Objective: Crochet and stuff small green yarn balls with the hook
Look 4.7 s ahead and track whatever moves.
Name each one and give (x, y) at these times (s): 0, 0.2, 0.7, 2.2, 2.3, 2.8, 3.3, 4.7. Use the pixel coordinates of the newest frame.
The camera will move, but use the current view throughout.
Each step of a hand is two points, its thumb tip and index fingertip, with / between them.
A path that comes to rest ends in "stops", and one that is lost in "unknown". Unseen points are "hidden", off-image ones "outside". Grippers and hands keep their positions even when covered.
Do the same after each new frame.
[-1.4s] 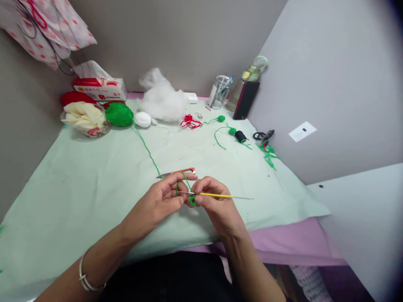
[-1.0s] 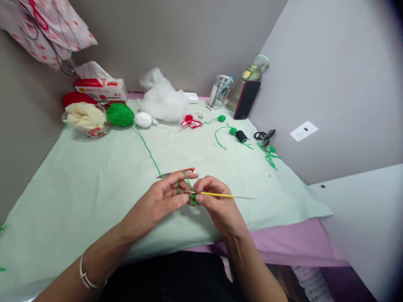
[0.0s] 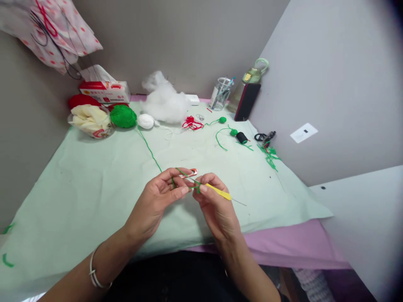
yellow-handled crochet hook: (217, 190) (218, 194) (215, 198) (214, 230) (228, 217) (230, 193) (238, 192) (232, 209)
left hand: (192, 186)/(192, 174) (193, 185)/(190, 175) (194, 186)/(186, 163) (193, 185)/(197, 172) (192, 185)/(198, 172) (191, 184)/(195, 170) stops
right hand: (198, 186)/(203, 186) (197, 188)/(202, 186) (195, 187)/(199, 186) (197, 199)/(186, 193) (200, 199)/(192, 194) (217, 191)/(208, 189) (222, 190)/(209, 189) (206, 200)/(193, 192)

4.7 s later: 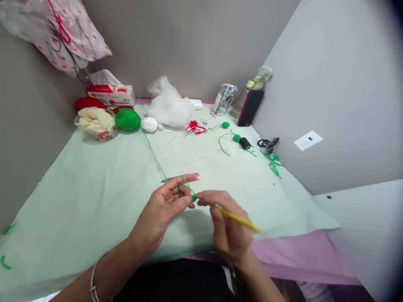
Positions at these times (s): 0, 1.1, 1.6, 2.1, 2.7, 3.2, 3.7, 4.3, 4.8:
yellow-handled crochet hook: (236, 218) (228, 200) (221, 187) (227, 194) (232, 207) (227, 199) (231, 191) (247, 200) (226, 196)
small green crochet piece: (193, 198) (197, 197) (195, 195) (193, 194) (191, 196) (194, 196) (190, 195) (203, 201) (196, 199)
left hand: (196, 194)/(198, 177) (198, 195)/(200, 178) (193, 191)/(193, 178) (196, 194)/(198, 179) (193, 193)/(193, 177) (195, 193)/(198, 178) (191, 190)/(195, 175) (204, 198)/(207, 176) (197, 197)/(198, 175)
right hand: (209, 207)/(196, 198) (209, 193)/(201, 192) (213, 185)/(207, 186) (211, 191)/(203, 190) (208, 200)/(197, 193) (207, 192)/(197, 190) (215, 188)/(205, 188) (229, 196)/(219, 195) (210, 192)/(202, 193)

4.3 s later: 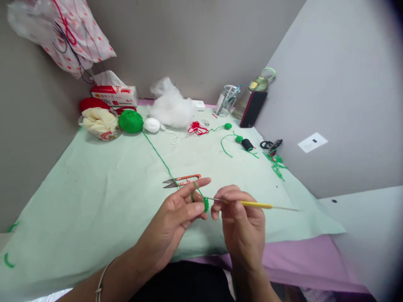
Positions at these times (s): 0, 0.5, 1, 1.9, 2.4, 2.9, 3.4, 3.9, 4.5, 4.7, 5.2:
yellow-handled crochet hook: (251, 204) (229, 198) (220, 235) (230, 202) (208, 235) (218, 227) (250, 206) (245, 199) (230, 223) (221, 226) (233, 203)
small green crochet piece: (206, 204) (198, 201) (193, 198) (199, 201) (193, 195) (195, 202) (216, 229) (198, 210) (198, 205) (194, 202) (197, 200)
left hand: (206, 201)/(210, 178) (200, 199)/(201, 177) (194, 194)/(193, 172) (200, 196)/(201, 178) (195, 191)/(198, 176) (196, 193)/(202, 179) (220, 225)/(225, 197) (198, 201)/(200, 182) (199, 201)/(200, 180) (200, 196)/(200, 177) (199, 197)/(201, 180)
right hand: (233, 199)/(222, 198) (212, 195)/(205, 195) (201, 211)/(189, 202) (211, 194)/(202, 193) (199, 211)/(187, 202) (204, 204)/(193, 198) (246, 210)/(232, 215) (227, 199)/(215, 201) (205, 202)/(195, 198) (200, 207)/(192, 198) (211, 195)/(203, 193)

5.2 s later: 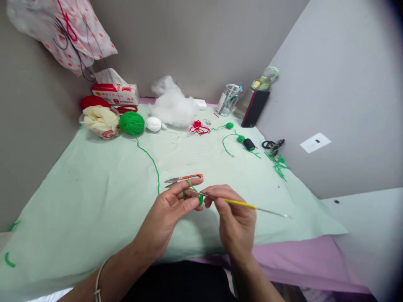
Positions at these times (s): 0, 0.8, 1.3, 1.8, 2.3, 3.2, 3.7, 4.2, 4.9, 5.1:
yellow-handled crochet hook: (239, 203) (247, 203) (230, 218) (239, 194) (250, 213) (225, 227) (244, 211) (237, 202) (222, 233) (245, 203)
small green crochet piece: (201, 200) (196, 197) (198, 195) (202, 196) (201, 197) (195, 190) (192, 196) (201, 198) (200, 195) (195, 194)
left hand: (203, 197)/(205, 179) (197, 193)/(201, 178) (198, 190)/(203, 178) (203, 195)/(203, 178) (200, 194)/(199, 181) (198, 190)/(192, 172) (195, 193)/(196, 182) (204, 197)/(204, 175) (203, 192)/(203, 176) (199, 189)/(201, 178)
right hand: (216, 195)/(208, 193) (224, 197)/(214, 195) (209, 203)/(202, 193) (225, 192)/(215, 190) (224, 205)/(213, 199) (202, 203)/(196, 194) (222, 204)/(213, 197) (218, 198)/(209, 198) (205, 209)/(198, 199) (223, 197)/(213, 193)

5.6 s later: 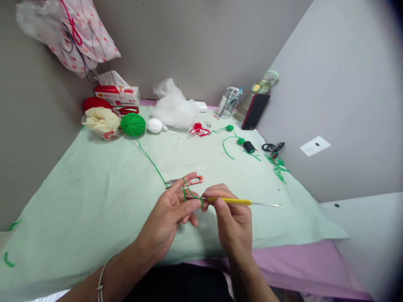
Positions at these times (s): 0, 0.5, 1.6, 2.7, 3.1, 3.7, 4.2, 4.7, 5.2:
yellow-handled crochet hook: (233, 200) (240, 195) (246, 197) (250, 252) (241, 259) (241, 220) (241, 201) stops
left hand: (205, 197)/(200, 173) (202, 196)/(202, 177) (204, 201)/(204, 181) (195, 202)/(202, 190) (197, 205)/(199, 184) (205, 203)/(203, 181) (206, 203)/(207, 183) (202, 200)/(204, 183) (202, 203)/(204, 189)
right hand: (217, 198)/(206, 196) (229, 190)/(218, 194) (237, 195)/(222, 199) (218, 225)/(206, 215) (212, 225)/(202, 214) (211, 207)/(202, 202) (224, 197)/(212, 197) (225, 197)/(212, 198) (220, 199)/(214, 196)

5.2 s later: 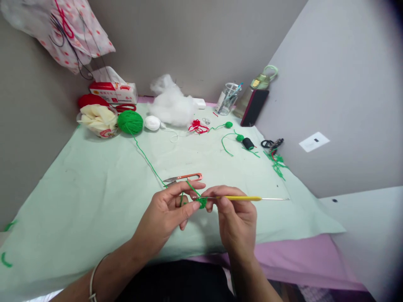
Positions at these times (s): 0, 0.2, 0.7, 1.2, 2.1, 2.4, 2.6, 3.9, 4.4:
yellow-handled crochet hook: (242, 198) (241, 193) (241, 245) (240, 210) (252, 208) (242, 201) (239, 191) (242, 215) (237, 190)
small green crochet piece: (201, 202) (200, 202) (197, 201) (197, 200) (193, 192) (199, 198) (199, 200) (195, 194) (200, 202)
left hand: (201, 200)/(203, 186) (200, 199)/(202, 186) (201, 200)/(201, 179) (201, 198)/(203, 182) (197, 191)/(202, 181) (202, 196)/(202, 180) (201, 197)/(200, 178) (198, 191)/(202, 180) (201, 200)/(201, 180)
right hand: (219, 196)/(212, 193) (226, 191)/(218, 194) (210, 216)/(199, 208) (216, 199)/(206, 197) (223, 198)/(215, 193) (217, 194)/(209, 193) (225, 189)/(213, 191) (214, 202)/(206, 195) (226, 190)/(213, 192)

